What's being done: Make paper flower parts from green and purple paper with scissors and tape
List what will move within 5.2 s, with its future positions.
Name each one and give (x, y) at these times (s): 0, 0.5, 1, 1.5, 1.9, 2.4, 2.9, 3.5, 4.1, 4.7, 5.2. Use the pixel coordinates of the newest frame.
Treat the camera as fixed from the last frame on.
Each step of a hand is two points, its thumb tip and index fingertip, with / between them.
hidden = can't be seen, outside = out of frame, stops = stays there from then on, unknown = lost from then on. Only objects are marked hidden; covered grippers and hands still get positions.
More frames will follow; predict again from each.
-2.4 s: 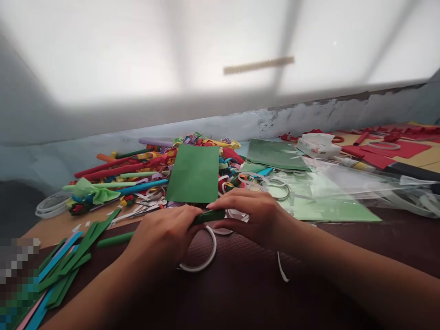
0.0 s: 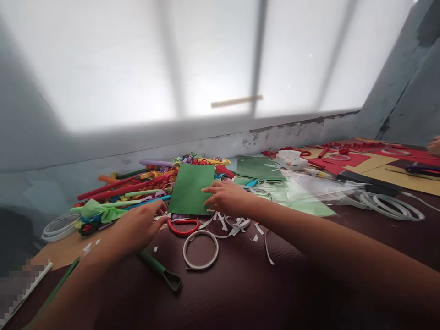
dark green paper sheet: (192, 190) (195, 192) (205, 185) (197, 202) (189, 205) (215, 225) (215, 225) (207, 229) (193, 249) (205, 220) (205, 219)
left hand: (167, 214)/(166, 214) (182, 202)/(178, 195) (179, 198)/(177, 190) (173, 194)/(176, 194) (183, 197)/(182, 191) (207, 213)/(209, 199) (205, 209)/(208, 199) (196, 203)/(197, 199) (190, 202)/(180, 214) (198, 228)/(201, 208) (212, 215)/(209, 214)
right hand: (213, 209)/(206, 209) (206, 190)/(208, 181) (219, 186)/(213, 181) (225, 199)/(215, 193) (217, 213)/(203, 192) (209, 212)/(212, 202) (209, 210)/(213, 202) (214, 194)/(216, 200) (202, 233)/(210, 235) (218, 197)/(220, 209) (214, 198)/(213, 206)

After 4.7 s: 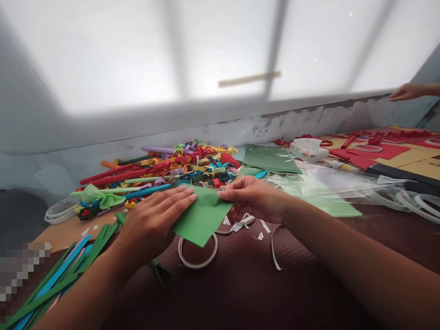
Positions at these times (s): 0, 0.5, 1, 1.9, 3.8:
dark green paper sheet: (201, 214) (201, 213) (166, 193) (106, 159) (138, 174)
red and yellow handled scissors: (177, 220) (177, 220) (177, 220) (171, 216) (215, 226)
left hand: (192, 223)/(197, 200) (208, 209)/(206, 207) unknown
right hand: (216, 189)/(220, 203) (211, 190)/(211, 199) (191, 256)/(197, 233) (168, 219)/(173, 199) (212, 220)/(211, 253)

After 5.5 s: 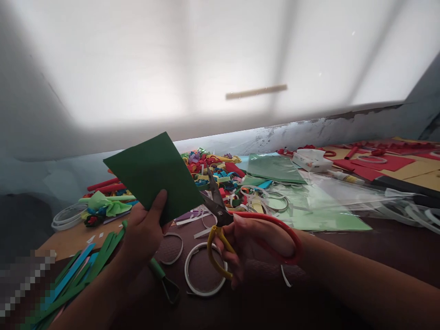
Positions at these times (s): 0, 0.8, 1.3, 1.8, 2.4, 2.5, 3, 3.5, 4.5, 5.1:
dark green paper sheet: (155, 178) (178, 190) (186, 198) (188, 222) (184, 222) (183, 215) (193, 228) (203, 229) (189, 196) (215, 213)
red and yellow handled scissors: (237, 231) (243, 215) (244, 220) (244, 224) (251, 204) (251, 200) (243, 243) (249, 241) stops
left hand: (167, 189)/(164, 193) (191, 199)/(186, 200) (193, 203)/(189, 200) (183, 193)/(179, 192) (186, 195)/(180, 196) (183, 191)/(178, 191) (194, 202)/(188, 203) (194, 201)/(195, 221) (184, 200)/(179, 191) (201, 214)/(192, 207)
right hand: (234, 214)/(224, 253) (237, 198)/(229, 243) (239, 199)/(231, 245) (236, 211)/(224, 253) (243, 185)/(224, 226) (232, 195)/(235, 221) (234, 226)/(251, 235) (224, 205)/(230, 213) (224, 219)/(222, 174) (232, 209)/(227, 201)

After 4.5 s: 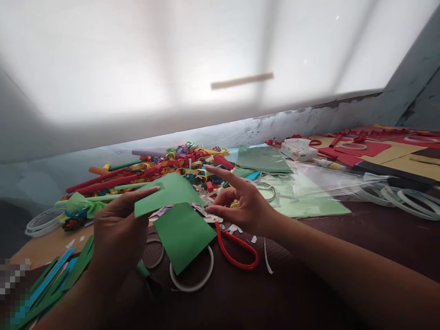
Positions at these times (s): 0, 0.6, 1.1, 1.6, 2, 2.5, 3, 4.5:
dark green paper sheet: (168, 193) (193, 209) (197, 195) (204, 211) (206, 221) (211, 201) (209, 231) (203, 269)
left hand: (163, 198)/(156, 189) (178, 212)/(170, 205) (187, 212)/(183, 205) (201, 220)/(195, 209) (210, 224)/(204, 220) (180, 207)/(189, 201) (212, 226)/(220, 227) (188, 203)/(183, 213)
right hand: (205, 215)/(202, 169) (213, 204)/(207, 196) (216, 187)/(214, 182) (208, 198)/(216, 164) (211, 188)/(215, 168) (210, 197)/(210, 195) (200, 211)/(199, 201) (184, 253)/(202, 249)

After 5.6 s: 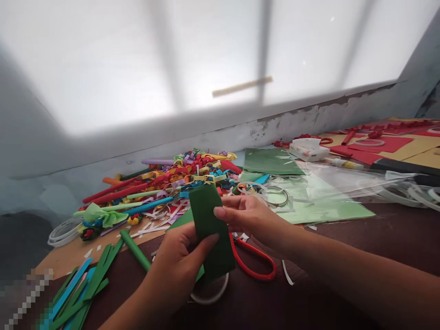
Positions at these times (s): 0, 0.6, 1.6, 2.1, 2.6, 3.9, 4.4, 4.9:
dark green paper sheet: (212, 230) (218, 239) (214, 241) (213, 232) (216, 218) (182, 197) (191, 190) (183, 201)
left hand: (226, 233)/(231, 230) (231, 236)/(231, 238) (235, 236)/(226, 245) (232, 236)/(223, 251) (209, 224)/(193, 200) (205, 221)/(196, 233) (208, 213)/(183, 186) (208, 215)/(198, 202)
right hand: (212, 215)/(203, 206) (211, 217)/(212, 224) (220, 208)/(221, 197) (221, 211)/(222, 203) (227, 200)/(232, 204) (210, 225)/(214, 225) (215, 214)/(229, 195) (211, 228)/(212, 210)

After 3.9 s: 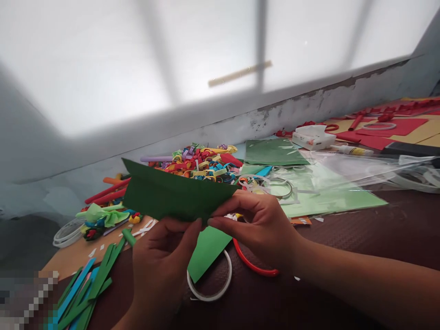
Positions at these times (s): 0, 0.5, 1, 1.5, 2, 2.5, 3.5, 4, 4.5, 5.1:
dark green paper sheet: (177, 194) (185, 186) (178, 198) (174, 206) (176, 207) (177, 206) (182, 198) (186, 193) (199, 200) (208, 201)
left hand: (203, 219)/(194, 232) (205, 211)/(178, 182) (206, 213)/(196, 199) (204, 210)/(199, 212) (211, 215)/(203, 209) (209, 214)/(201, 209) (208, 215)/(208, 226) (208, 220)/(206, 231) (188, 208)/(195, 206) (188, 213)/(195, 248)
right hand: (207, 223)/(212, 222) (212, 212)/(228, 190) (207, 227)/(210, 207) (205, 231)/(222, 234) (212, 220)/(223, 232) (212, 220)/(223, 231) (209, 226)/(211, 232) (217, 207)/(220, 179) (220, 249)/(208, 180) (208, 249)/(213, 249)

